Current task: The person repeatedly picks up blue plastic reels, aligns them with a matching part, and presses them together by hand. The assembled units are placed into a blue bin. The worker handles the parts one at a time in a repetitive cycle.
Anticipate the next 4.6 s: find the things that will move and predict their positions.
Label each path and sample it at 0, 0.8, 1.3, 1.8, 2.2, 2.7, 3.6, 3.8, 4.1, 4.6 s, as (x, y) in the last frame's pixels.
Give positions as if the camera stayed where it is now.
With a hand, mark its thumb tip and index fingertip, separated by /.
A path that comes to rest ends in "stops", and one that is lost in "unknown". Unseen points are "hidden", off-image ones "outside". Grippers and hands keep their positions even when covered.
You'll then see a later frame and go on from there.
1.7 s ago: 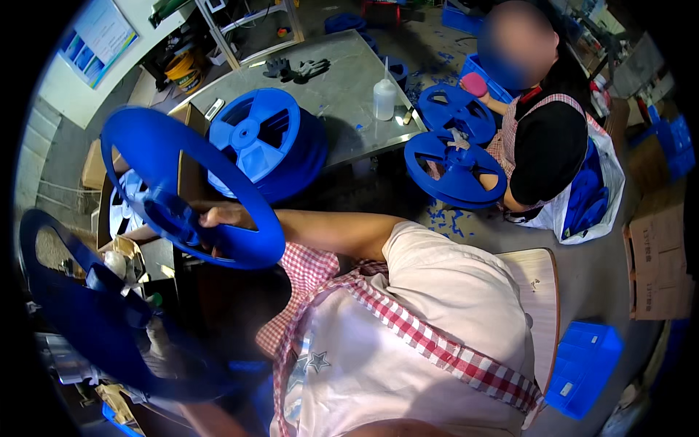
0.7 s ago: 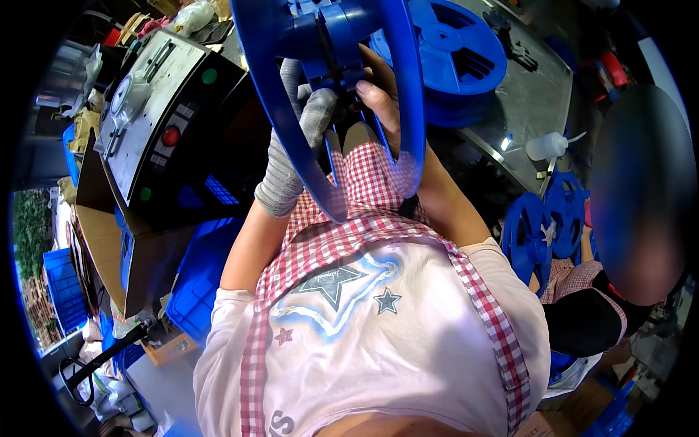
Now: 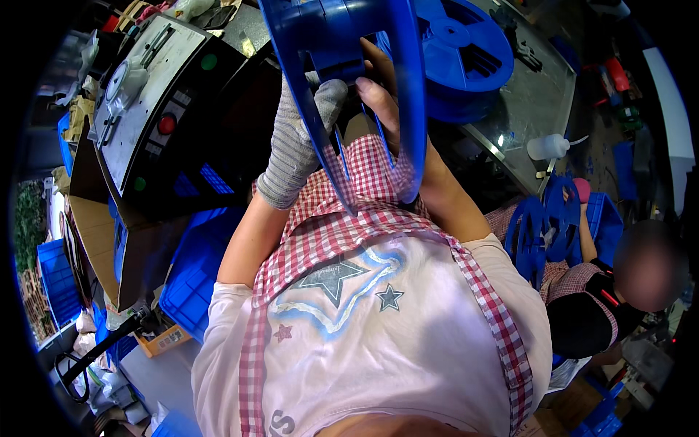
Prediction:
blue plastic reel half: (309, 38) (290, 45) (237, 97) (277, 86) (324, 73) (337, 85) (345, 112) (342, 109) (343, 109) (329, 99)
blue plastic reel half: (388, 38) (369, 38) (263, 73) (307, 72) (352, 69) (362, 84) (380, 117) (374, 110) (369, 110) (352, 92)
left hand: (333, 84)/(329, 68) (328, 98)/(284, 45) (290, 112)/(289, 86) (289, 111)/(286, 79) (295, 97)/(309, 98) (316, 103)/(326, 120) (316, 118)/(330, 101) (312, 123)/(326, 108) (317, 117)/(323, 108) (313, 119)/(317, 96)
right hand: (360, 84)/(353, 41) (345, 87)/(337, 45) (314, 117)/(309, 55) (307, 142)/(316, 68) (319, 126)/(365, 50) (324, 135)/(380, 64) (336, 167)/(397, 79) (333, 162)/(388, 77) (344, 141)/(384, 77) (338, 125)/(368, 56)

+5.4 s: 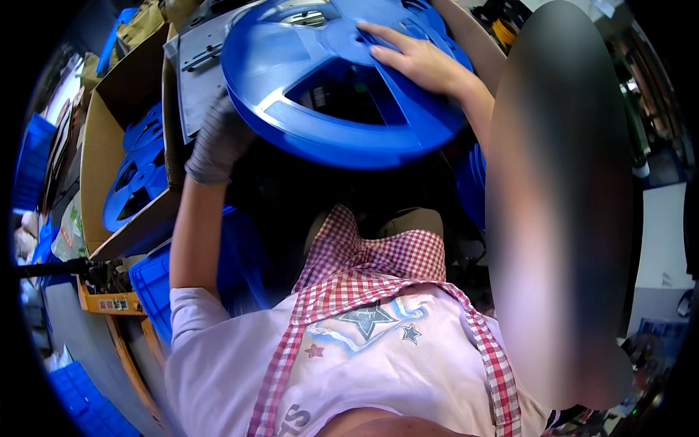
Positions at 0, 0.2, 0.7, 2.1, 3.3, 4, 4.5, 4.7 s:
blue plastic reel half: (349, 71) (274, 20) (252, 22) (298, 7) (97, 144) (165, 253) (203, 249) (228, 285)
blue plastic reel half: (358, 42) (268, 3) (247, 11) outside (92, 133) (169, 261) (208, 260) (236, 279)
blue plastic reel half: hidden hidden hidden (461, 69) (587, 116) (532, 48) (472, 68) (458, 102)
left hand: (247, 89)/(259, 69) (182, 63)/(193, 44) (174, 80)/(184, 64) (266, 77)/(268, 31) (47, 248)/(39, 232) (133, 327)/(128, 318) (137, 320)/(130, 300) (229, 286)/(207, 258)
right hand: (377, 53)/(372, 23) (286, 0)/outside (272, 3)/outside (432, 72)/(448, 74) (583, 136)/(565, 119) (523, 83)/(506, 65) (491, 68)/(497, 61) (377, 178)/(352, 141)

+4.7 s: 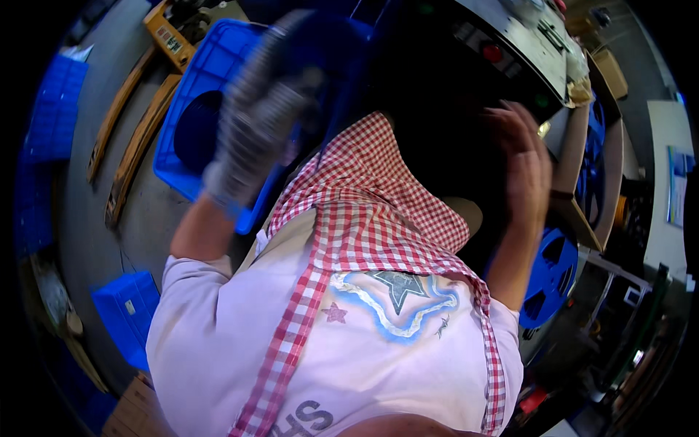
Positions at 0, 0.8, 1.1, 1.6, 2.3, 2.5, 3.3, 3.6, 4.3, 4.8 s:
blue plastic reel half: (322, 71) (421, 117) (378, 114) (494, 158) (595, 234) (601, 255) (562, 365) (556, 383) outside outside
blue plastic reel half: (344, 71) (470, 155) (465, 167) (517, 202) (589, 253) (595, 279) (529, 407) (540, 398) outside outside
left hand: (312, 82)/(313, 43) (406, 202)/(443, 147) (278, 160)/(283, 167) (443, 203)/(479, 123) (497, 241)/(545, 242) (508, 266)/(550, 267) (440, 353)/(480, 373) (479, 323)/(497, 340) (413, 276)/(413, 284) (442, 242)/(442, 245)
right hand: (521, 147)/(509, 106) (490, 192)/(466, 199) (515, 218)/(499, 241) (394, 260)/(430, 195) (563, 352)/(584, 317) (560, 366)/(568, 337) outside/(524, 416) outside outside outside

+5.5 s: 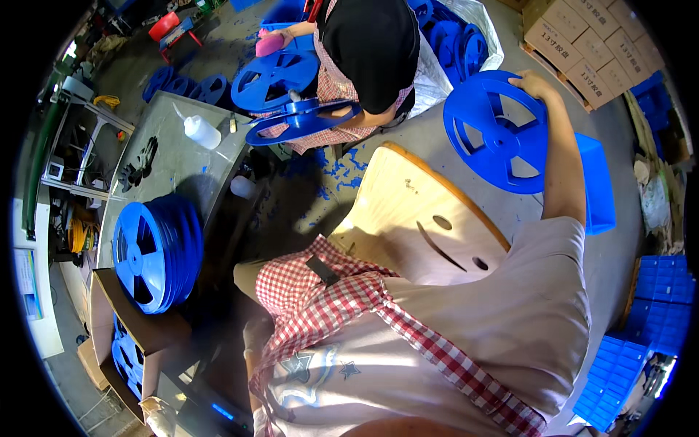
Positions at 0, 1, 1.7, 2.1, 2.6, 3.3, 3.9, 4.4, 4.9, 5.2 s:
blue plastic reel half: (134, 259) (134, 259) (134, 259) (126, 249) (87, 220) (67, 251) (109, 251) (114, 187) (87, 203) (66, 215)
blue plastic reel half: hidden hidden hidden hidden (130, 247) (130, 247) (132, 241) (135, 236) (120, 236) (104, 271)
left hand: (259, 320)/(262, 320) (269, 318)/(268, 313) (273, 338)/(268, 332) (274, 350)/(270, 343) (272, 351)/(269, 345) (265, 344)/(261, 337) (241, 345)/(234, 339) (146, 233)/(124, 243) (129, 241)/(107, 251) (115, 275)/(95, 286)
right hand: (510, 79)/(517, 75) (474, 1)/outside (142, 246)/(128, 211) (138, 238)/(128, 200) (100, 187)/(109, 195) (94, 199)/(102, 210) (121, 224)/(112, 207) (141, 190)/(146, 169) (130, 139)/(118, 190) (117, 128)/(105, 194)

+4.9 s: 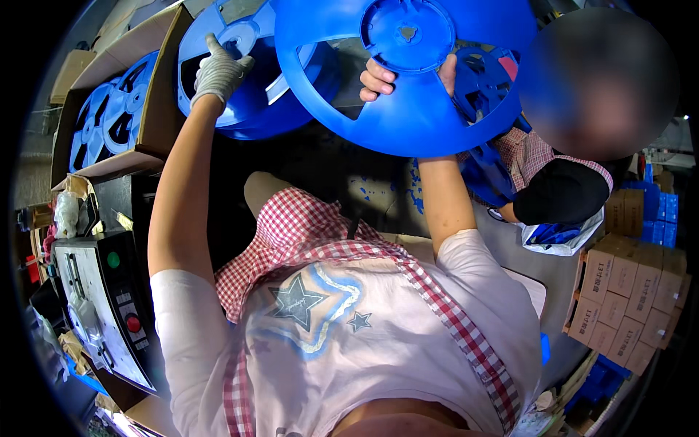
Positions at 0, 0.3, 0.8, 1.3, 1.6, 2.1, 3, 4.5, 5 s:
blue plastic reel half: (407, 34) (454, 40) (384, 54) (189, 176) (187, 260) (119, 393) hidden hidden hidden
blue plastic reel half: (238, 42) (194, 53) (122, 144) (108, 261) (169, 275) (129, 407) (152, 389) hidden hidden
stack of blue reel halves: (260, 85) (260, 85) (260, 85) (260, 85) (260, 85) (260, 85) (260, 85) (308, 61) (310, 105)
left hand: (249, 58)/(210, 37) (213, 72)/(167, 55) (144, 212)/(137, 184) (128, 298)/(112, 257) (204, 331)/(143, 307) (232, 419)/(211, 416) (159, 282)/(139, 268) (253, 85)/(231, 82) (248, 116)/(230, 118)
right hand: (462, 58)/(379, 44) (502, 70)/(420, 58) (466, 64)/(362, 65) (249, 176)/(196, 97) (206, 232)/(170, 220) (134, 424)/(109, 411) (328, 34)/(346, 25) (372, 35)/(359, 43) unknown

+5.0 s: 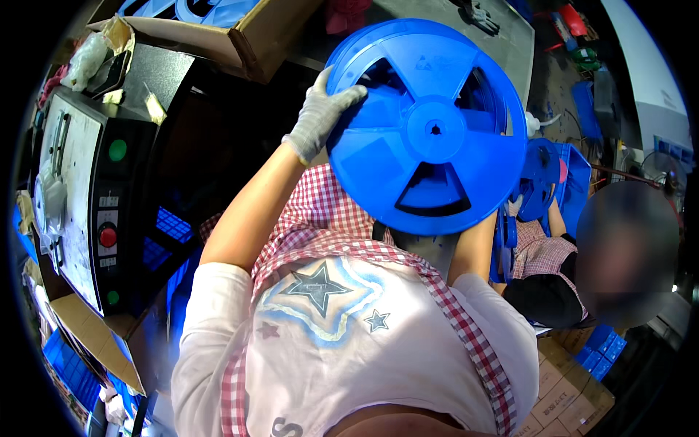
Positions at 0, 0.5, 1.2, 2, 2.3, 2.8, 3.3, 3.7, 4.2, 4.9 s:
stack of blue reel halves: (430, 126) (246, 388) (106, 381) (104, 309) (96, 322) stops
blue plastic reel half: hidden hidden hidden outside outside outside outside hidden (105, 385) (76, 360)
blue plastic reel half: hidden hidden hidden (100, 313) (93, 320) (93, 320) (101, 326) (90, 390) (110, 382) (89, 328)
left hand: (367, 91)/(334, 70) (191, 242)/(171, 200) (108, 389)/(110, 380) (122, 344)/(117, 350) (119, 315)/(105, 317) (132, 333)/(118, 334) (122, 340)/(101, 327) (99, 378)/(87, 389) (134, 360)/(101, 346) (128, 313)/(100, 291)

